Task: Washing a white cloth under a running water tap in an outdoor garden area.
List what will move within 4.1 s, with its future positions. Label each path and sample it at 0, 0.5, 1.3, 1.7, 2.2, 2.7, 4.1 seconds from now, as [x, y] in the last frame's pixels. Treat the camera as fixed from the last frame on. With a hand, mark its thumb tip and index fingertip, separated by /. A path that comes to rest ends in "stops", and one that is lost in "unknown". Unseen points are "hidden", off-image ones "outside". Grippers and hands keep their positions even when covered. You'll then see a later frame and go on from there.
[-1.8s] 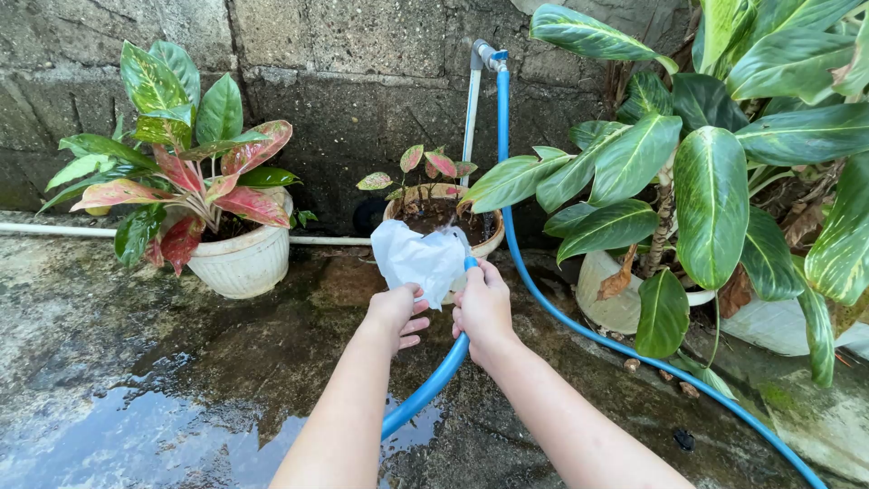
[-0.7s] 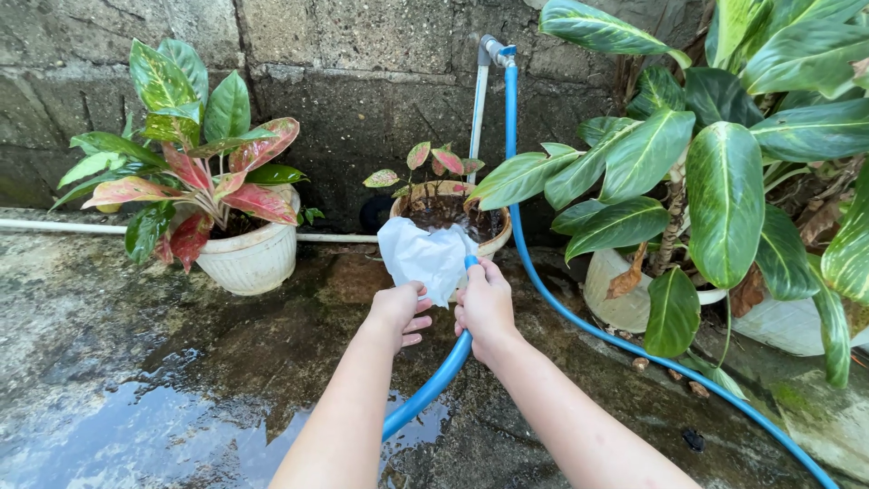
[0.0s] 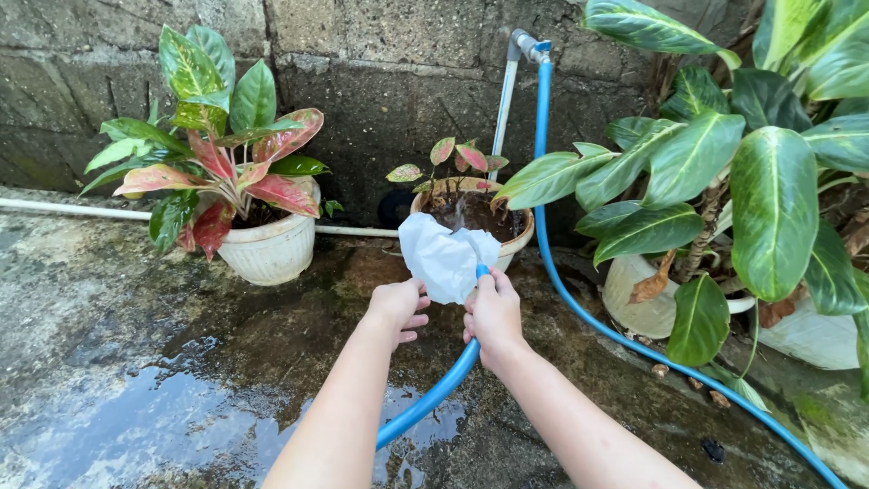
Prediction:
white cloth: [444, 257] [440, 249] [433, 243] [433, 244] [433, 243] [432, 245] [437, 258]
blue garden hose: [459, 371] [455, 360] [445, 351] [451, 349] [447, 344] [452, 342] [455, 352]
left hand: [420, 285]/[426, 291] [434, 283]/[441, 295] [451, 258]/[467, 285] [445, 257]/[471, 283] [464, 252]/[472, 278] [468, 246]/[478, 271] [432, 282]/[437, 296]
right hand: [483, 275]/[476, 267] [482, 268]/[477, 258] [473, 258]/[474, 248] [480, 258]/[479, 249] [477, 258]/[477, 247] [478, 256]/[477, 247] [489, 252]/[485, 245]

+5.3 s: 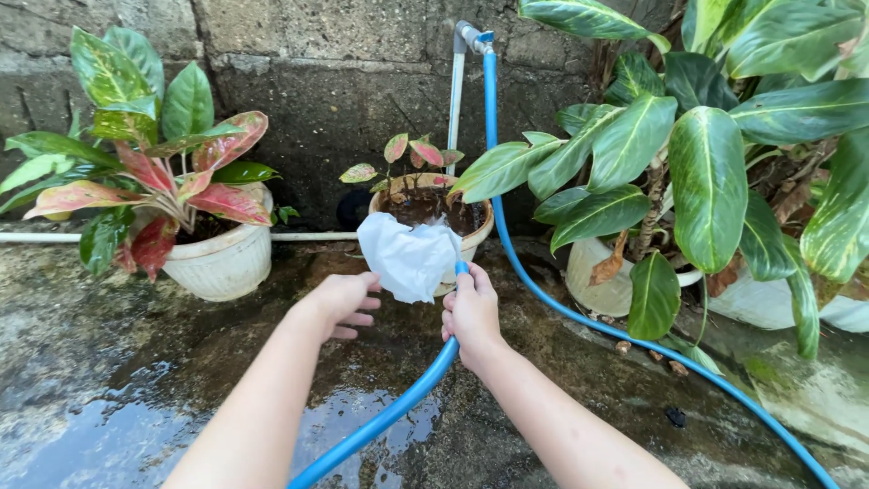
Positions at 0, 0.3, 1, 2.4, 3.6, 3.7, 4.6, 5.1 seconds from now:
left hand: [374, 276]/[379, 289] [366, 284]/[364, 298] [409, 298]/[398, 318] [445, 285]/[446, 284] [439, 273]/[448, 277] [437, 274]/[446, 275] [425, 276]/[430, 285] [403, 292]/[404, 298]

